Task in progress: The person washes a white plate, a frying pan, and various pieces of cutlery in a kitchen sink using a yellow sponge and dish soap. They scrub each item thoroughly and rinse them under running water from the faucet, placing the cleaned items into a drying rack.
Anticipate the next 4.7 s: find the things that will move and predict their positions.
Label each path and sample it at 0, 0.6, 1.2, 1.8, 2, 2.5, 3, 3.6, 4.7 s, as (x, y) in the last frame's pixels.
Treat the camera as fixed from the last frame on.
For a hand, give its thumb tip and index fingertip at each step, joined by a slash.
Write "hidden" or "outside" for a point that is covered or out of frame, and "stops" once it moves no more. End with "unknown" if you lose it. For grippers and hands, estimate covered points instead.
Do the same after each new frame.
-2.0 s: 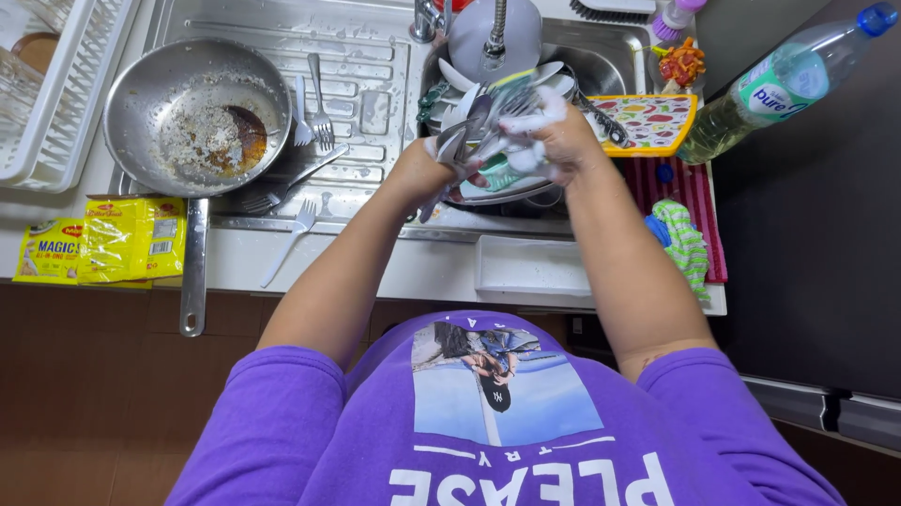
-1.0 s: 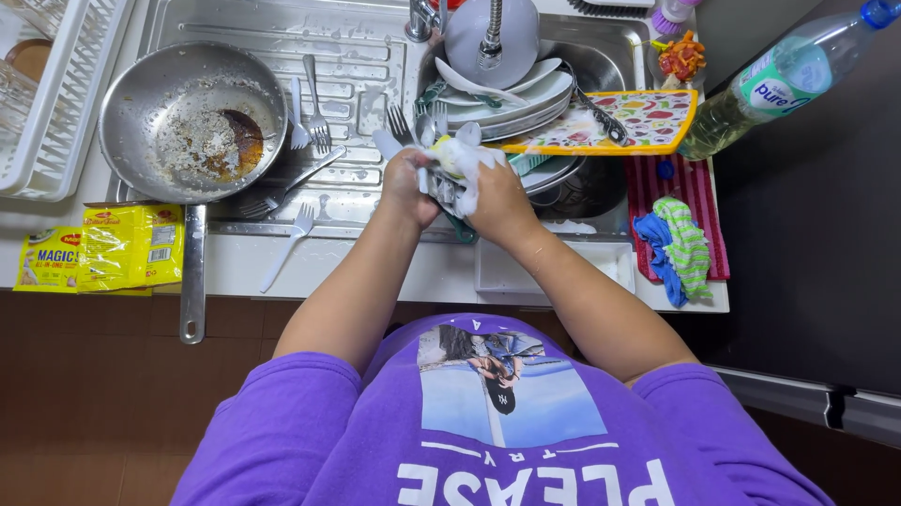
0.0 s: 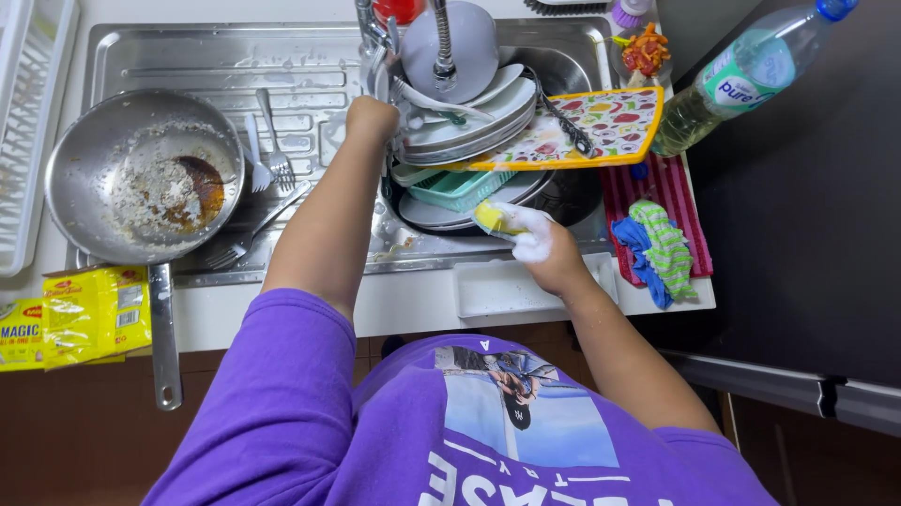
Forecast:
yellow sponge: (496, 219) (513, 190) (447, 198) (463, 199) (487, 163) (488, 190) (469, 189) (480, 149) (538, 202)
bunch of mixed cutlery with dark handles: (376, 77) (413, 174) (425, 239) (428, 211) (428, 217) (419, 221) (420, 222) (417, 223) (423, 124)
left hand: (387, 115)/(383, 118) (437, 168)/(426, 159) (449, 233)/(456, 219) (449, 209)/(457, 202) (459, 213)/(463, 204) (452, 219)/(461, 198) (455, 217)/(459, 199) (446, 237)/(448, 230) (416, 151)/(410, 142)
right hand: (518, 248)/(503, 210) (521, 195)/(513, 163) (454, 217)/(441, 199) (473, 216)/(463, 194) (486, 190)/(480, 168) (482, 181)/(480, 165) (466, 184)/(463, 149) (479, 137)/(477, 102) (544, 179)/(541, 146)

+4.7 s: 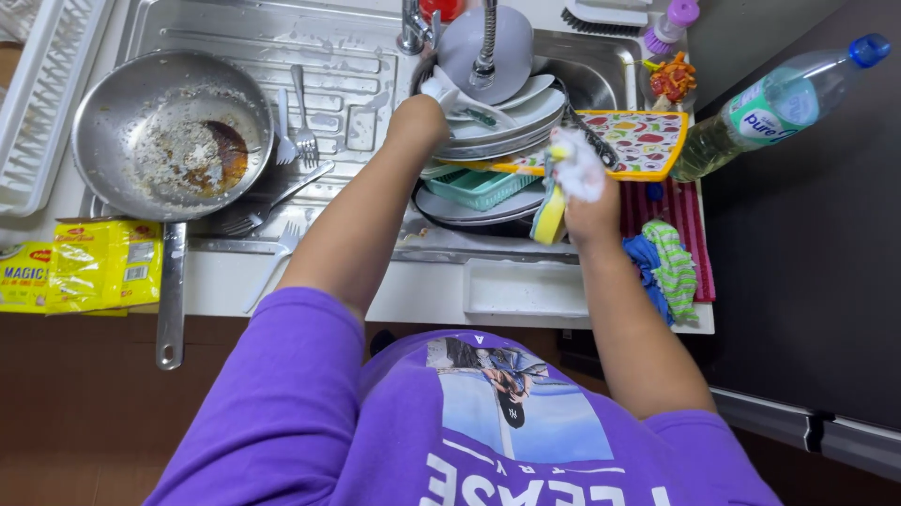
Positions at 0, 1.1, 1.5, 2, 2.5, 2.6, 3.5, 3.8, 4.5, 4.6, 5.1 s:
yellow sponge: (555, 190) (526, 277) stops
bunch of mixed cutlery with dark handles: (448, 101) (421, 110) stops
metal fork: (303, 119) (275, 95) (331, 107) (357, 143) (331, 150) (335, 149) (382, 189) (382, 189) (382, 189) (382, 189) hidden
white plastic utensil: (284, 131) (257, 103) (307, 103) (364, 143) (353, 143) (353, 143) (356, 131) (358, 162) (358, 162) (358, 162) hidden
white plastic fork: (273, 264) (273, 264) (273, 264) (273, 264) (273, 264) (273, 264) (275, 249) (275, 245) (313, 202) (323, 194) (359, 138)
long metal fork: (283, 197) (283, 197) (283, 197) (283, 197) (283, 197) (283, 197) (283, 197) (283, 197) (293, 223) (316, 224) hidden
left hand: (437, 130)/(431, 121) (300, 121)/(294, 111) (339, 138)/(331, 123) (319, 151)/(328, 139) (295, 134)/(318, 127) (299, 130)/(325, 129) (353, 191)/(364, 177) (283, 254)/(267, 229) (322, 208)/(296, 196) (320, 207)/(302, 191) (379, 154)/(344, 142)
right hand: (564, 167)/(565, 134) (540, 297)/(516, 288) (535, 296)/(517, 284) (538, 289)/(520, 279) stops

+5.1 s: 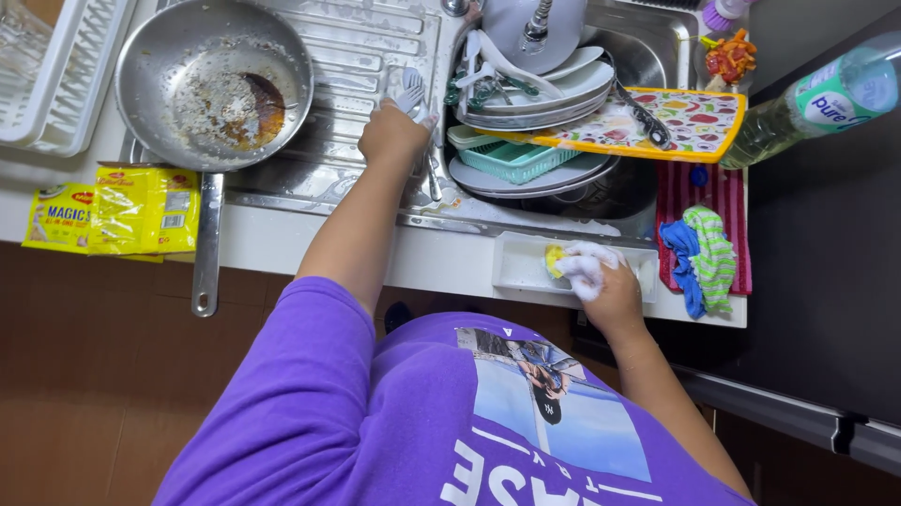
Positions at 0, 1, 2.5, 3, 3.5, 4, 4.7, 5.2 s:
yellow sponge: (560, 261) (616, 242) (571, 75) (563, 125) (513, 134) (512, 133) (497, 130) (514, 165)
bunch of metal and plastic cutlery: (411, 112) (406, 90) (506, 161) (503, 131) (490, 185) (480, 185) (488, 154) (474, 178)
left hand: (425, 124)/(390, 109) (394, 98)/(394, 92) (525, 153)/(529, 146) (530, 158)/(527, 152) (521, 158)/(529, 143) (521, 167)/(523, 162) (495, 168)/(499, 154) (494, 175)/(497, 174)
right hand: (574, 275)/(562, 266) (633, 251)/(644, 231) (556, 111)/(566, 68) (552, 134)/(551, 104) (511, 146)/(526, 83) (510, 148)/(516, 95) (493, 176)/(499, 116) (518, 163)/(506, 157)

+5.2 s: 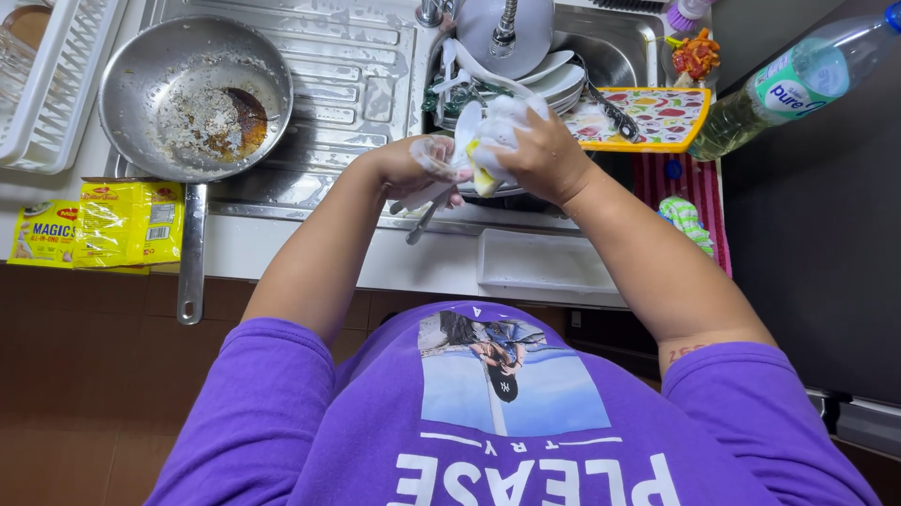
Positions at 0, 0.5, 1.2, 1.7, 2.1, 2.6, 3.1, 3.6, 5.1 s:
yellow sponge: (484, 160) (516, 91) (495, 112) (565, 70) (483, 127) (507, 120) (475, 160) (602, 115) (526, 256)
steel frying pan: (196, 98) (196, 98) (196, 98) (196, 98) (196, 98) (196, 98) (196, 98) (196, 98) (167, 100)
bunch of metal and plastic cutlery: (448, 176) (454, 139) (453, 119) (463, 143) (453, 174) (472, 158) (462, 183) (447, 79) (438, 92)
left hand: (467, 172)/(470, 171) (469, 144)/(468, 145) (462, 136)/(457, 138) (465, 152)/(468, 159) (483, 170)/(481, 168) (484, 162)/(482, 173) (475, 199)/(478, 191) (429, 117)/(427, 108) (265, 226)/(257, 227)
right hand: (488, 158)/(475, 153) (498, 120)/(516, 89) (489, 143)/(482, 131) (560, 73)/(575, 31) (490, 152)/(482, 138) (509, 128)/(499, 114) (479, 177)/(464, 153) (574, 139)/(597, 93) (535, 275)/(538, 259)

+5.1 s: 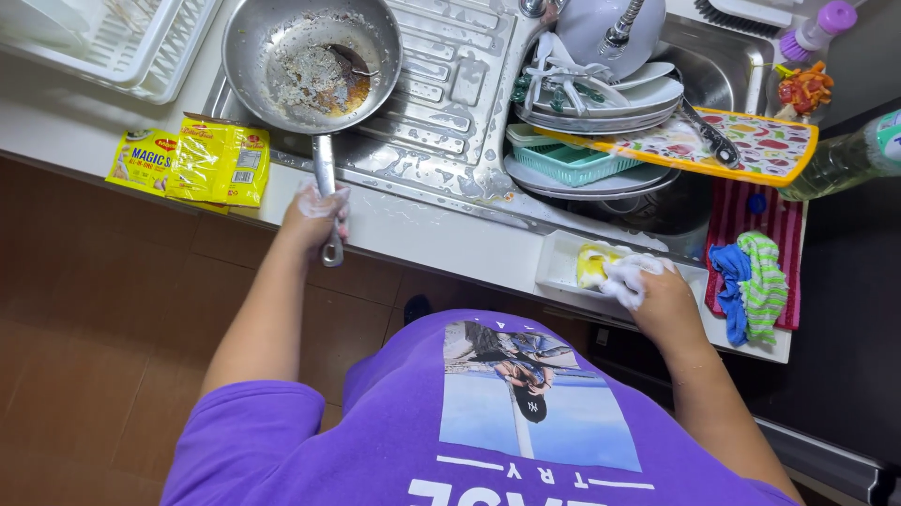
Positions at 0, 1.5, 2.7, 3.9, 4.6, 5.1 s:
yellow sponge: (597, 267) hidden (638, 290) stops
steel frying pan: (311, 59) (436, 100) (432, 114) (429, 92) (435, 85) (434, 78)
left hand: (348, 193)/(340, 193) (423, 233)/(421, 224) (426, 233)/(423, 221) (415, 222)/(411, 222) (415, 219)/(408, 219) (406, 215)/(396, 215)
right hand: (605, 288)/(610, 273) (441, 127)/(424, 102) (452, 138)/(438, 121) (463, 156)/(456, 143) (430, 147)/(412, 131) (462, 108)/(478, 91)

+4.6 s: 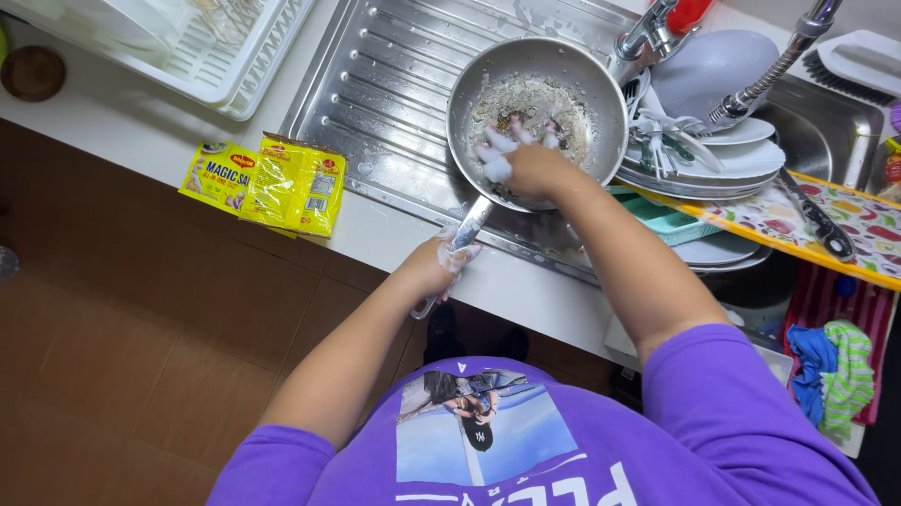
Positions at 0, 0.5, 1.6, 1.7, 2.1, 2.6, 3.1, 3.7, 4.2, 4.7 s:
steel frying pan: (536, 124) (538, 117) (568, 161) (562, 157) (552, 169) (543, 165) (513, 92) (545, 16) (561, 16) (572, 30)
pale grey bowl: (715, 79) (715, 79) (715, 79) (715, 79) (715, 79) (715, 79) (715, 79) (715, 79) (727, 69) (735, 88)
left hand: (479, 248)/(469, 244) (472, 244)/(457, 238) (477, 296)/(479, 284) (473, 299)/(469, 288) (472, 318)/(473, 304) (476, 305)/(476, 295) (480, 221)/(476, 216) (493, 132)/(476, 137) (473, 183)/(468, 167) (548, 203)/(536, 176)
right hand: (500, 171)/(482, 151) (539, 135)/(556, 118) (495, 221)/(486, 204) (502, 236)/(486, 213) (584, 221)/(587, 200) (698, 338)/(698, 319) (678, 355)/(682, 329) (717, 255)/(718, 239) (662, 62)/(682, 39) (693, 135)/(703, 120)

